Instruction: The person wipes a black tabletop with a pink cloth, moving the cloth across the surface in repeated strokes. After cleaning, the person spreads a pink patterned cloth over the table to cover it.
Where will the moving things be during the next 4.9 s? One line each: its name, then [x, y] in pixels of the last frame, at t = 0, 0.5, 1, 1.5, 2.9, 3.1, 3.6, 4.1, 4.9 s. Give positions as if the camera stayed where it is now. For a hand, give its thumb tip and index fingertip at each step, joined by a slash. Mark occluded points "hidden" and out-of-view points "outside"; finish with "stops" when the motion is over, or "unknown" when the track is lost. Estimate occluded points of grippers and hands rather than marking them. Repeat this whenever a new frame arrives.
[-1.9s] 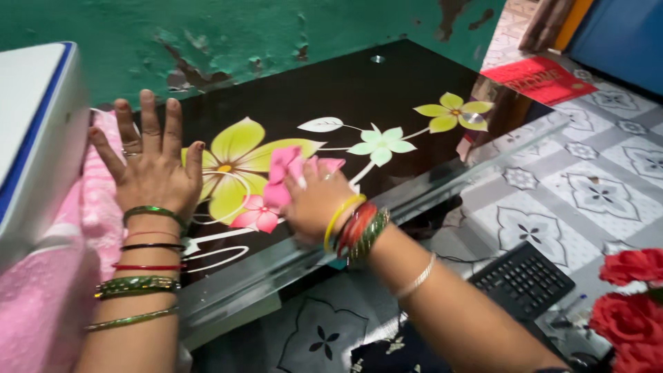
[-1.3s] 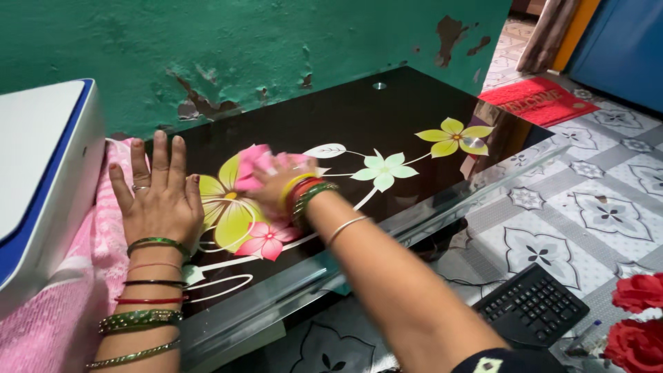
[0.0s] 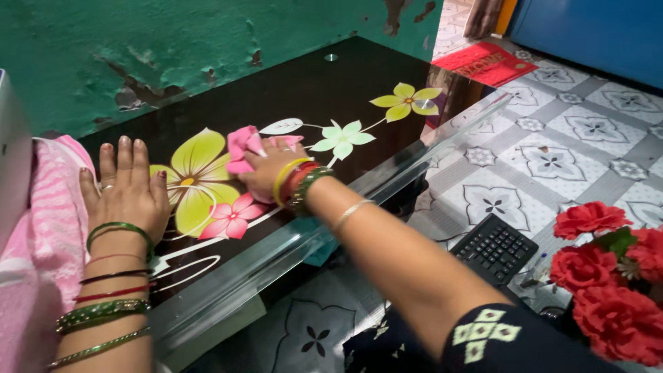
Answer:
small pink wiping cloth: [252, 148] [188, 202] [234, 129] [299, 108] [186, 220] [227, 200] [310, 141] [177, 219] [277, 173]
left hand: [160, 176]/[137, 142] [144, 160]/[128, 143] [160, 170]/[138, 145] [125, 146]/[121, 141] [179, 246]/[143, 215] [190, 247]/[145, 216] [195, 247]/[153, 216] [199, 248]/[153, 213] [196, 255]/[132, 208]
right hand: [244, 184]/[243, 162] [187, 243]/[176, 212] [236, 164]/[220, 152] [285, 144]/[293, 111] [191, 258]/[178, 230] [251, 239]/[229, 213] [305, 174]/[310, 156] [184, 266]/[160, 237] [298, 206]/[304, 196]

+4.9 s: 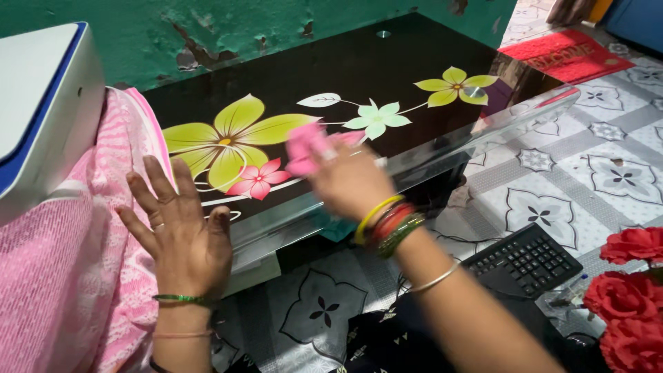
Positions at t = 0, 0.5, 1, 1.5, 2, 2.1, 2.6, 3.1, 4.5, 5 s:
small pink wiping cloth: [310, 148] [241, 199] [322, 179] [218, 198] [354, 162] [352, 161] [264, 183] [392, 130] [340, 108] [288, 158]
left hand: [225, 209]/[176, 159] [242, 205]/[199, 161] [236, 206]/[193, 162] [222, 209]/[172, 171] [232, 209]/[188, 181] [237, 210]/[204, 186] [251, 184]/[220, 164] [277, 173]/[237, 151] [277, 179]/[241, 157] [275, 178]/[240, 152]
right hand: [326, 183]/[333, 175] [238, 260]/[220, 218] [353, 218]/[320, 178] [213, 272]/[193, 219] [363, 213]/[352, 155] [362, 212]/[353, 153] [260, 249]/[258, 196] [389, 162]/[390, 129] [335, 133]/[337, 109] [291, 199]/[285, 168]

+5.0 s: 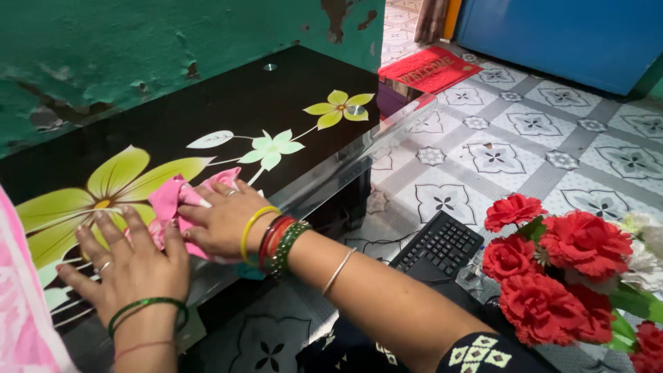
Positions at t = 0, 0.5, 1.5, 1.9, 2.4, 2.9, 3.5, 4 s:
small pink wiping cloth: [181, 202] [206, 174] [203, 167] [205, 151] [270, 137] [184, 171] [177, 138] [187, 111]
left hand: [170, 228]/[121, 209] [157, 198]/[116, 175] [186, 197]/[140, 178] [190, 199]/[147, 179] [192, 196]/[142, 174] [196, 199]/[135, 172] [206, 199]/[136, 170] [208, 203]/[134, 173]
right hand: [193, 246]/[182, 214] [210, 199]/[210, 175] [228, 196]/[212, 184] [213, 178]/[209, 161] [276, 150]/[275, 137] [217, 199]/[203, 188] [184, 180]/[180, 163] [193, 141]/[187, 127]

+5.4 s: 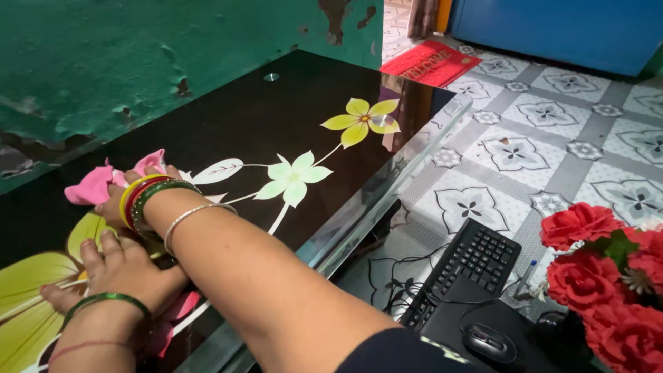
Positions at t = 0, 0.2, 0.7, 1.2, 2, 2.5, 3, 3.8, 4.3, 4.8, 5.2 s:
small pink wiping cloth: [109, 182] [124, 164] [194, 141] [244, 183] [246, 241] [204, 208] [267, 214] [173, 245] [249, 211] [55, 291] [115, 318]
left hand: [199, 255]/[125, 229] [203, 255]/[119, 234] [199, 253]/[110, 234] [191, 250]/[108, 231] [222, 284]/[147, 257] [232, 284]/[157, 253] [227, 284]/[148, 255] [218, 285]/[143, 256] [141, 335]/[86, 307] outside [80, 359]/[7, 337]
right hand: [97, 215]/[106, 187] [140, 211]/[127, 189] [186, 178]/[191, 154] [259, 223]/[238, 193] [268, 272]/[261, 235] [216, 256]/[209, 233] [295, 249]/[287, 227] [211, 303]/[168, 283] [286, 249]/[260, 241] [99, 345]/[59, 314] outside

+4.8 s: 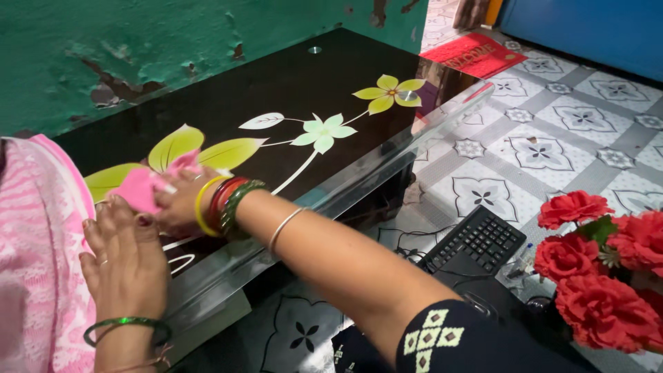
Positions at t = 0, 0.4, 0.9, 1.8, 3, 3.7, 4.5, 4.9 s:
small pink wiping cloth: [148, 185] [191, 207] [307, 137] [300, 165] [407, 148] [258, 208] [192, 285] [124, 234]
large pink floral towel: [43, 254] [43, 254] [43, 254] [43, 254] [43, 254] [43, 254] [37, 275] [116, 268]
left hand: [143, 221]/[114, 200] [173, 220]/[125, 202] [204, 202]/[158, 182] [209, 203]/[164, 185] [280, 191]/[236, 166] [231, 243]/[197, 206] [130, 257]/[147, 246] [75, 87]/[52, 44]
right hand: [174, 231]/[148, 204] [203, 275]/[186, 259] [332, 171]/[316, 158] [306, 188]/[310, 176] [394, 149]/[395, 151] [262, 238]/[256, 227] [180, 265]/[215, 268] [118, 215]/[122, 219]

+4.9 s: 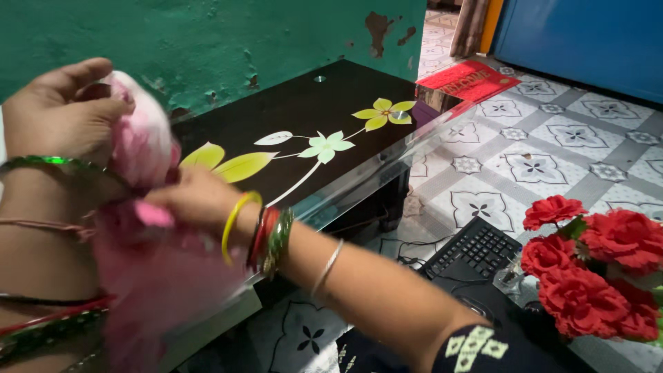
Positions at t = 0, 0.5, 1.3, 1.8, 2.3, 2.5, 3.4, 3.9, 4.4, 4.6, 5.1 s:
small pink wiping cloth: [153, 214] [182, 101] [271, 116] [297, 120] [327, 106] [365, 90] [385, 87] [398, 84] [300, 100] stops
large pink floral towel: [150, 233] [170, 210] [233, 160] [236, 156] [238, 153] [253, 155] [220, 150] [282, 146] [270, 159] [272, 157] [266, 155]
left hand: [128, 97]/[112, 67] [185, 233]/[172, 197] [226, 119]/[212, 105] [261, 151]/[236, 145] [264, 145]/[227, 138] [266, 147]/[229, 138] [270, 157]/[246, 146] [303, 135]/[276, 121] [313, 153]/[294, 150] [307, 141]/[285, 136] [354, 184]/[331, 166]
right hand: [150, 197]/[152, 203] [177, 92]/[180, 95] [275, 50]/[271, 33] [278, 136]/[302, 128] [329, 121]/[334, 111] [377, 95]/[383, 94] [229, 112]/[225, 99] [380, 72]/[392, 55] [348, 116]/[344, 108] [351, 116]/[347, 101] [385, 104]/[394, 102]

